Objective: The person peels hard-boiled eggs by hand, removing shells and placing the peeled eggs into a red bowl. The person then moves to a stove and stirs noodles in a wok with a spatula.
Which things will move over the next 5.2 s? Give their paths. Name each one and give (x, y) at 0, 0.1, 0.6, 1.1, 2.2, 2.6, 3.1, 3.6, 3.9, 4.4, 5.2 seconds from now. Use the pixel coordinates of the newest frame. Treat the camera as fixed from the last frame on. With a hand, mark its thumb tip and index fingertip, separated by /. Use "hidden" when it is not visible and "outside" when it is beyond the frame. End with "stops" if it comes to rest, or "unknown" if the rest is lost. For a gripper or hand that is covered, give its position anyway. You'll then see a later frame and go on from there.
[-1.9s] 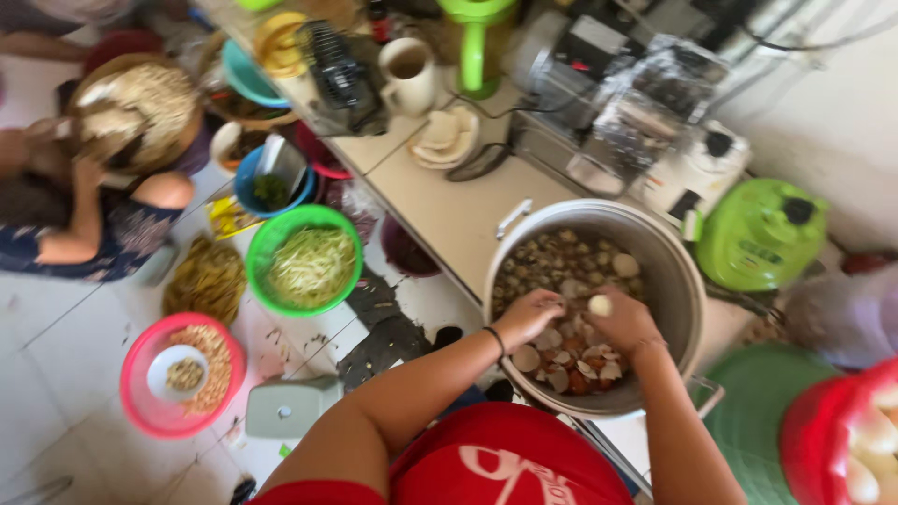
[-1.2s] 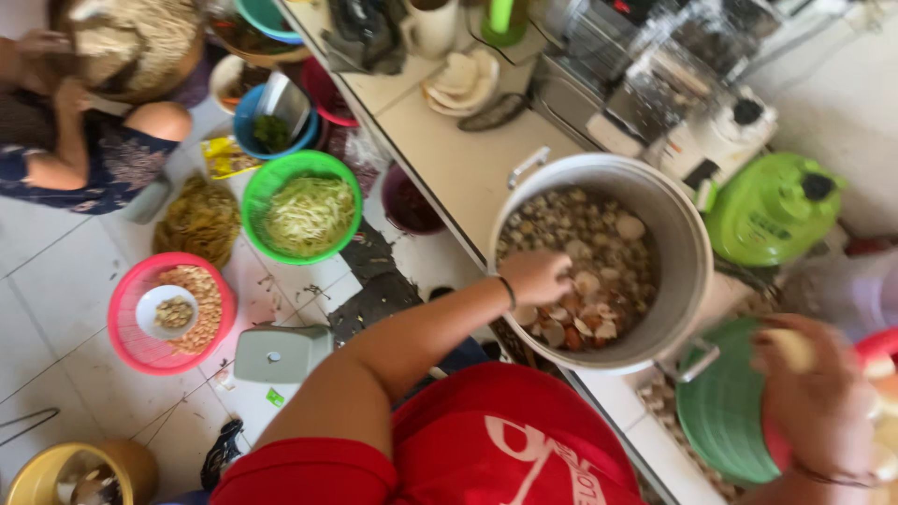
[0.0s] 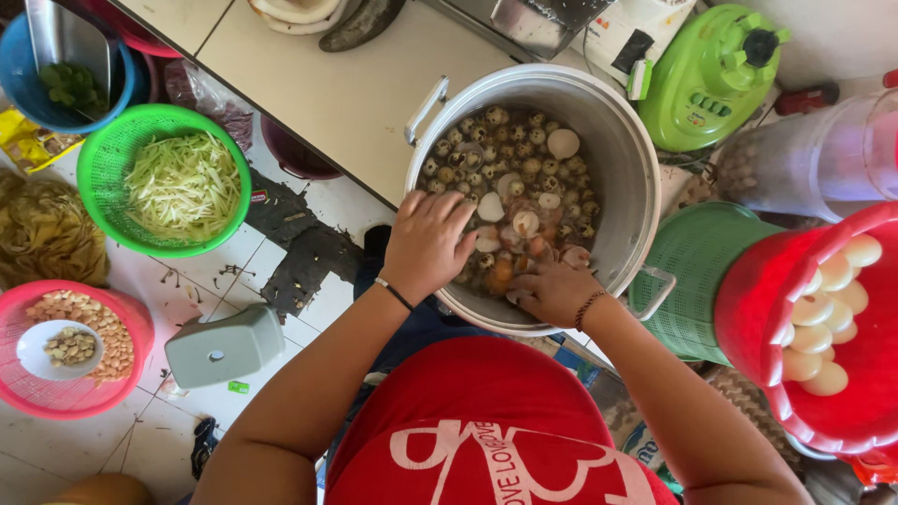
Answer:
bunch of broken eggshells: (519, 250) (519, 250) (518, 242) (533, 244) (514, 252) (520, 256) (510, 241) (489, 224) (473, 214) (474, 213) (495, 219)
left hand: (471, 233)/(469, 209) (464, 244)/(463, 233) (466, 261)/(464, 260) (503, 282)/(509, 267) (494, 272)/(491, 239) (523, 294)/(512, 232) (520, 207)/(513, 208) (471, 199)/(502, 187) (454, 187)/(483, 177) (454, 185)/(483, 180) (495, 187)/(512, 196)
right hand: (520, 301)/(512, 287) (524, 300)/(514, 283) (510, 285)/(507, 259) (532, 285)/(521, 269) (531, 290)/(530, 237) (523, 292)/(522, 241) (542, 227)/(517, 192) (519, 215)/(509, 189) (505, 255)/(487, 220) (540, 252)/(538, 220) (502, 247)/(504, 231)

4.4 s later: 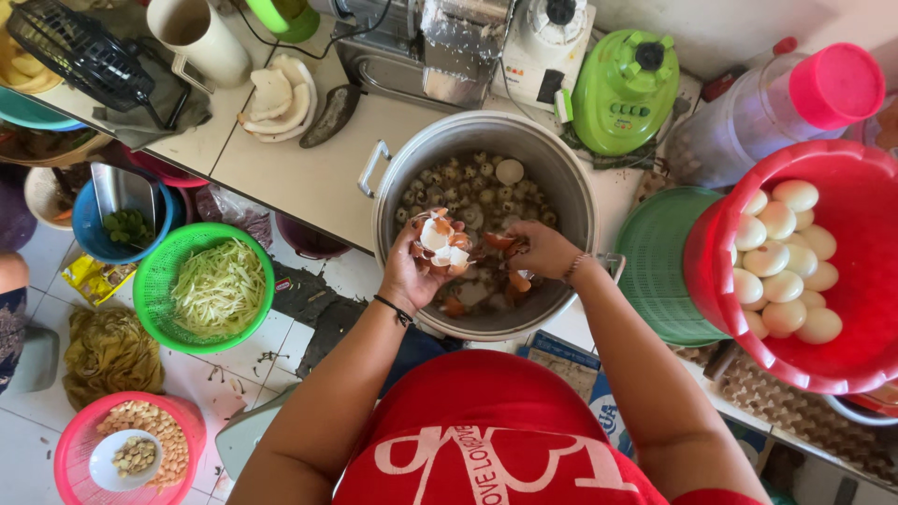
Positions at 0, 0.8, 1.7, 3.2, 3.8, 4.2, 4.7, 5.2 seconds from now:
bunch of broken eggshells: (441, 243) (456, 242) (424, 236) (434, 236) (429, 237) (430, 241) (422, 240) (418, 241)
left hand: (415, 221)/(441, 213) (452, 216)/(466, 220) (404, 209)/(424, 206) (413, 203)/(442, 197) (405, 207)/(433, 202) (407, 210)/(434, 206) (395, 209)/(422, 203) (389, 212)/(419, 204)
right hand: (510, 265)/(504, 238) (461, 261)/(459, 247) (471, 275)/(468, 229) (520, 197)/(502, 187) (516, 292)/(517, 279) (513, 282)/(519, 266) (508, 285)/(502, 285) (492, 302)/(488, 288)

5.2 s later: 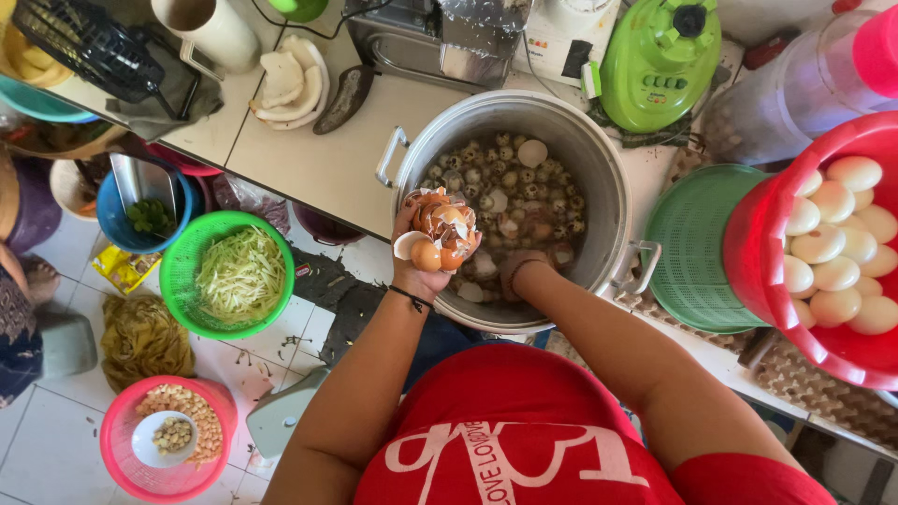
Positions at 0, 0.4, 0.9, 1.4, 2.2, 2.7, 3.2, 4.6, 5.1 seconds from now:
bunch of broken eggshells: (438, 231) (436, 227) (433, 209) (542, 288) outside outside outside outside outside
left hand: (408, 203)/(438, 193) (407, 193)/(437, 187) (414, 169)/(446, 172) (534, 242)/(588, 252) outside outside outside outside outside
right hand: (514, 291)/(509, 276) (513, 286)/(502, 268) (514, 202)/(516, 178) (482, 302)/(550, 270) outside outside outside outside outside

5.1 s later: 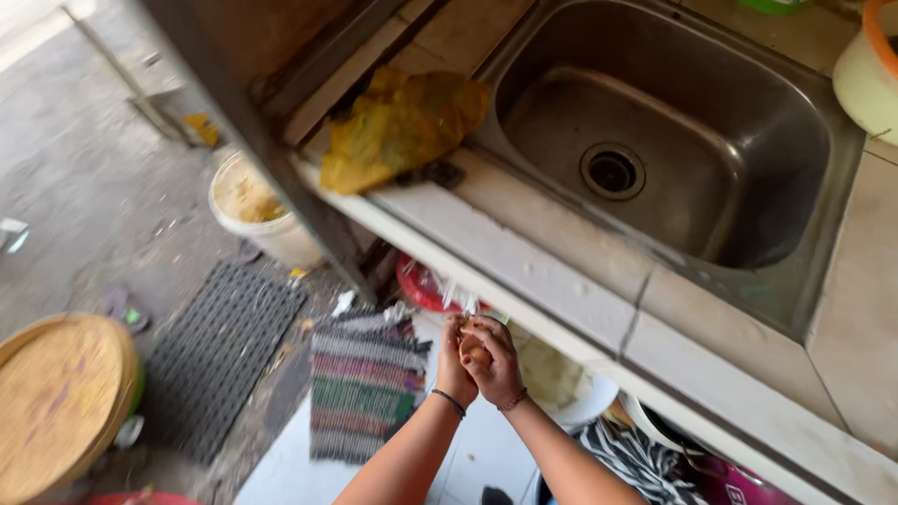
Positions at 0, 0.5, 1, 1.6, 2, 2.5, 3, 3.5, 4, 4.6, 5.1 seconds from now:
left hand: (444, 318)/(462, 309) (473, 272)/(468, 277) (575, 440)/(601, 370) outside outside outside outside outside outside outside outside
right hand: (463, 357)/(467, 331) (503, 318)/(517, 314) outside outside outside outside outside outside outside outside outside

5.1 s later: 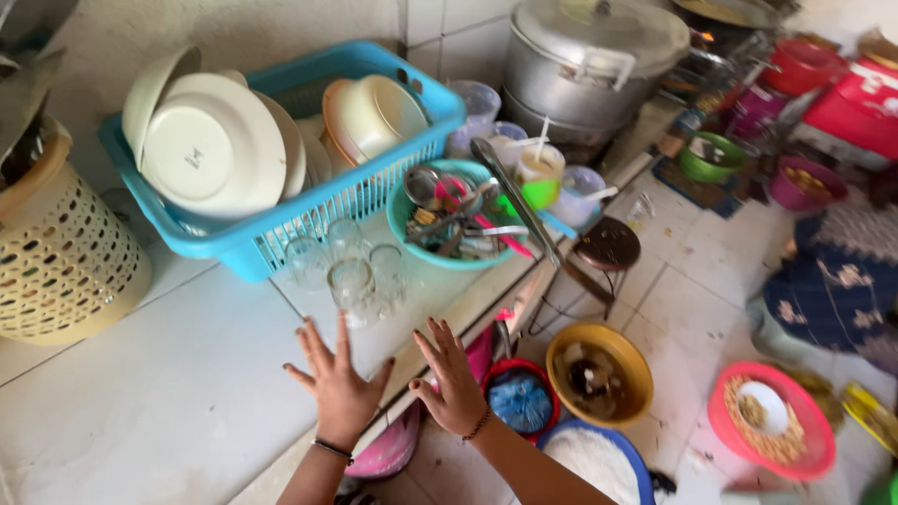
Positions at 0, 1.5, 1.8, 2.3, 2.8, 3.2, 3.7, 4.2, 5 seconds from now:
left hand: (392, 361)/(338, 312) outside outside/(736, 486) (829, 447)/(802, 386) (843, 392)/(802, 358) (780, 264)/(747, 243) (754, 190)/(726, 177) (702, 183)/(676, 178) (668, 150)/(642, 143)
right hand: (410, 381)/(418, 334) outside outside/(740, 490) (812, 432)/(814, 387) (827, 394)/(802, 356) (809, 266)/(785, 245) (810, 163)/(803, 160) (700, 78)/(693, 76) (630, 83)/(622, 80)

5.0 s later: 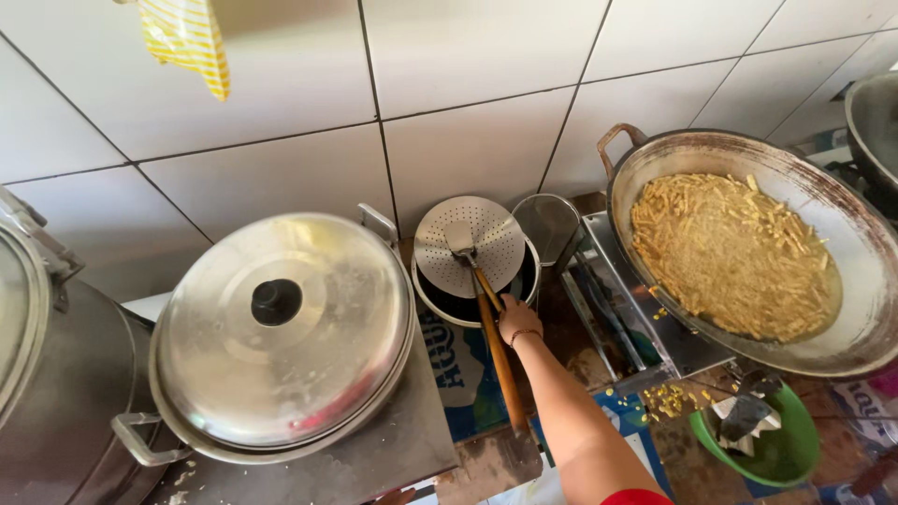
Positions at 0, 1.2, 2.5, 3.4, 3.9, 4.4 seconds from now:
metal spatula with orange wooden handle: (481, 281) outside (845, 287) outside outside (808, 300)
left hand: outside/(415, 461) (477, 439)/(428, 414) (475, 445)/(418, 420) (487, 447)/(434, 414) (485, 450)/(434, 411) (483, 455)/(433, 416)
right hand: (504, 312)/(505, 297) outside (886, 314)/(868, 304) outside outside (843, 318)/(827, 306)

